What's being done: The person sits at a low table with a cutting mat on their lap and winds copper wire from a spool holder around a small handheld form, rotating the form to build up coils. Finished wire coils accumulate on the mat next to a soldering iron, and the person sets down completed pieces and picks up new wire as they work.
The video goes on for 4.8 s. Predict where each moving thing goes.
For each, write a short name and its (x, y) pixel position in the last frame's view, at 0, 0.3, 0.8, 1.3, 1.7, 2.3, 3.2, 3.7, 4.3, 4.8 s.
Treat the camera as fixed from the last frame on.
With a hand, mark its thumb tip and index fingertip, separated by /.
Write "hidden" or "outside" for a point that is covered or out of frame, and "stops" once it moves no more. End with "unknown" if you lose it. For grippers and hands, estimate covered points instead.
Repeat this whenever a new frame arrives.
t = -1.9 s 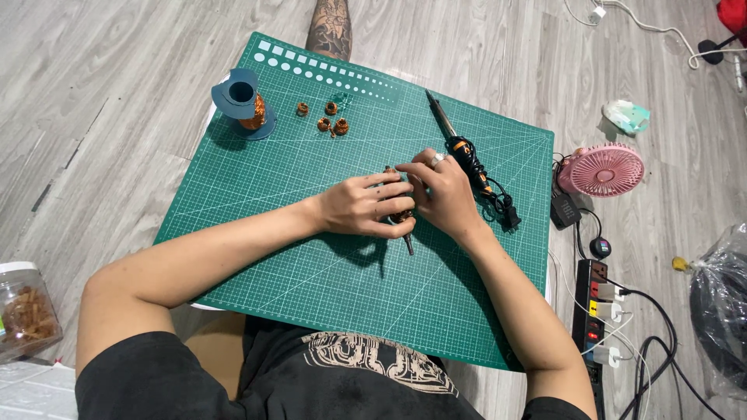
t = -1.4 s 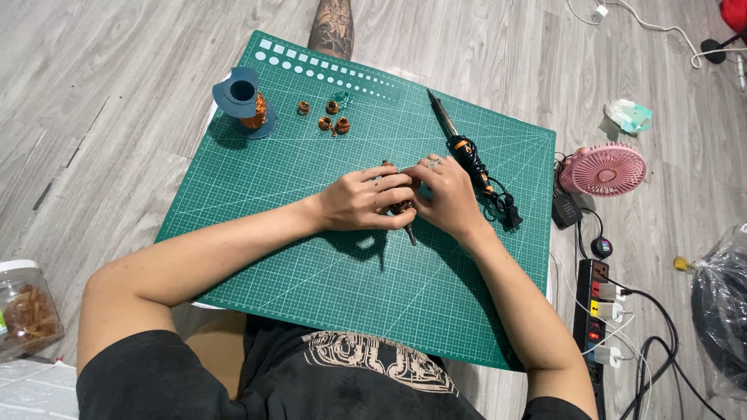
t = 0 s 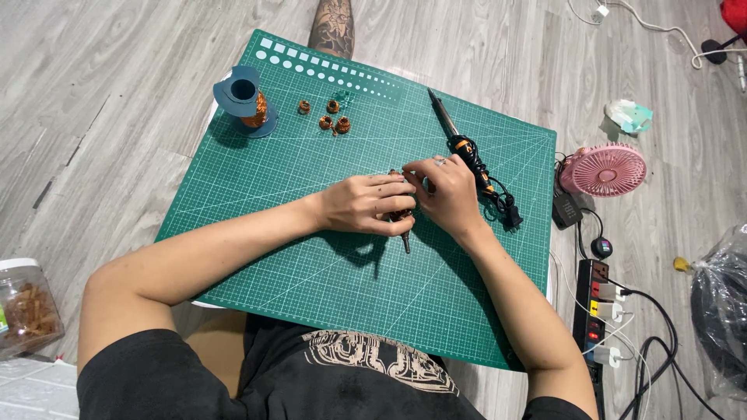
dark motor armature with copper windings: (399, 209) (399, 208) (398, 206) (398, 205) (399, 211) (398, 211) (389, 193) (381, 153) (387, 154) (394, 166)
left hand: (398, 204)/(414, 221) (398, 200)/(414, 219) (405, 207)/(413, 215) (406, 211)/(413, 218) (409, 221)/(414, 228) (408, 219)/(413, 225) (401, 195)/(403, 188) (395, 162)/(390, 138) (400, 165)/(398, 138) (402, 178)/(408, 155)
right hand: (408, 170)/(405, 167) (408, 169)/(403, 168) (413, 163)/(404, 162) (407, 178)/(404, 174) (411, 173)/(407, 169) (410, 185)/(402, 173) (433, 149)/(432, 149) (431, 156)/(443, 145) (436, 161)/(437, 156) (414, 177)/(420, 152)

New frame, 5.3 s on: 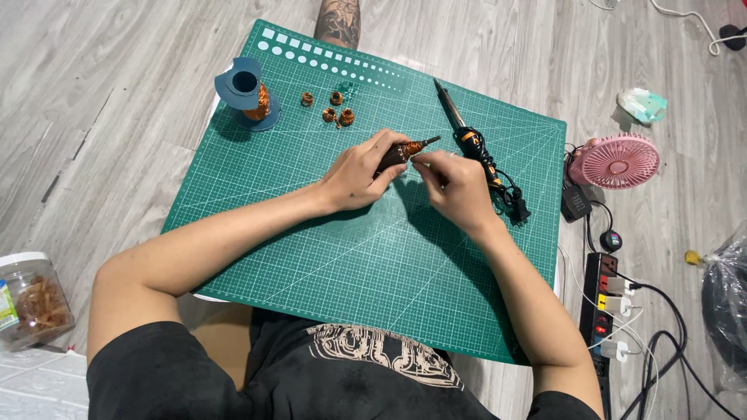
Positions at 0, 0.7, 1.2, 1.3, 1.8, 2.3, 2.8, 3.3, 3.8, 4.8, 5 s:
dark motor armature with copper windings: (396, 156) (396, 179) (399, 184) (399, 184) (399, 182) (400, 181) (392, 162) (395, 176) (395, 185) (388, 162) (394, 178)
left hand: (405, 164)/(410, 142) (404, 189)/(414, 157) (407, 193)/(421, 165) (407, 193)/(420, 165) (409, 192)/(421, 147) (410, 189)/(415, 168) (403, 170)/(405, 148) (403, 181)/(407, 161) (398, 197)/(415, 160) (406, 171)/(409, 149) (410, 189)/(413, 163)

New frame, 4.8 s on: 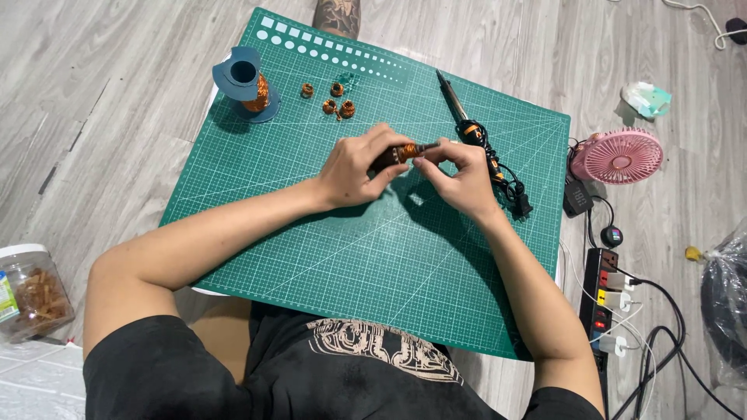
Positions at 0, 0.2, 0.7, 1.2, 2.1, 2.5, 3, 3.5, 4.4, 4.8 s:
dark motor armature with copper windings: (390, 156) (396, 173) (401, 193) (401, 200) (403, 204) (404, 201) (389, 162) (380, 139) (383, 144) (394, 160)
left hand: (408, 166)/(412, 144) (412, 184)/(415, 158) (417, 197)/(420, 195) (415, 214)/(419, 212) (416, 219)/(418, 218) (414, 211)/(418, 208) (411, 172)/(407, 145) (394, 136)/(395, 115) (400, 145)/(398, 125) (407, 168)/(413, 145)
right hand: (420, 161)/(415, 156) (420, 163)/(414, 157) (417, 153)/(414, 146) (409, 164)/(415, 166) (449, 142)/(441, 133) (451, 159)/(420, 139) (482, 140)/(470, 138) (453, 137)/(457, 141) (441, 147)/(466, 103) (424, 155)/(423, 145)

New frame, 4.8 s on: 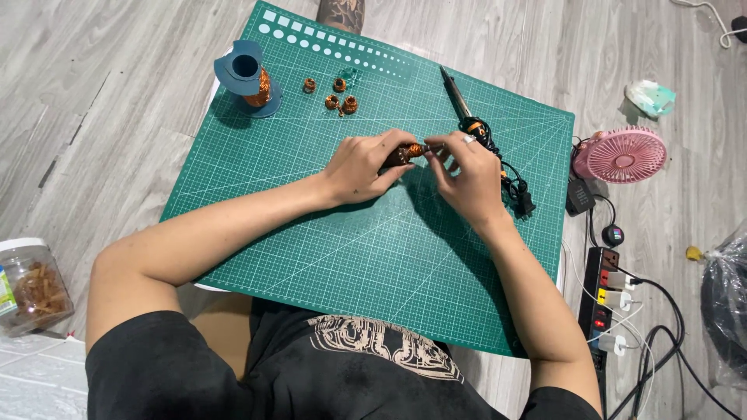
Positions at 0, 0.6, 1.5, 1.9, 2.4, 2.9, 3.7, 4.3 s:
dark motor armature with copper windings: (397, 156) (401, 171) (402, 173) (399, 174) (395, 175) (390, 148) (394, 182) (397, 169)
left hand: (409, 164)/(416, 141) (404, 175)/(412, 158) (399, 179)/(411, 156) (397, 183)/(410, 160) (409, 187)/(411, 164) (411, 156)/(414, 134) (400, 190)/(410, 163) (401, 177)/(415, 155)
right hand: (427, 151)/(426, 142) (425, 155)/(422, 164) (421, 163)/(421, 164) (418, 158)/(420, 164) (419, 155)/(426, 157) (422, 150)/(423, 152) (423, 161)/(423, 164) (429, 157)/(430, 149)

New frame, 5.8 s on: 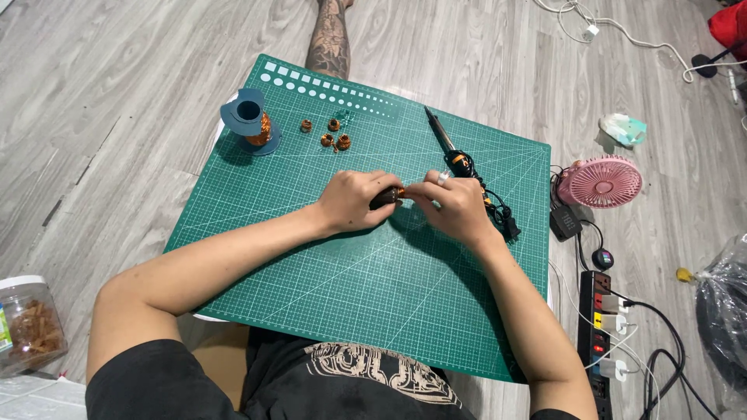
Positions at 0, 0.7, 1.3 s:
dark motor armature with copper windings: (385, 196) (379, 176) (389, 205)
left hand: (394, 204)/(398, 187) (390, 187)/(395, 167) (393, 215)/(406, 184)

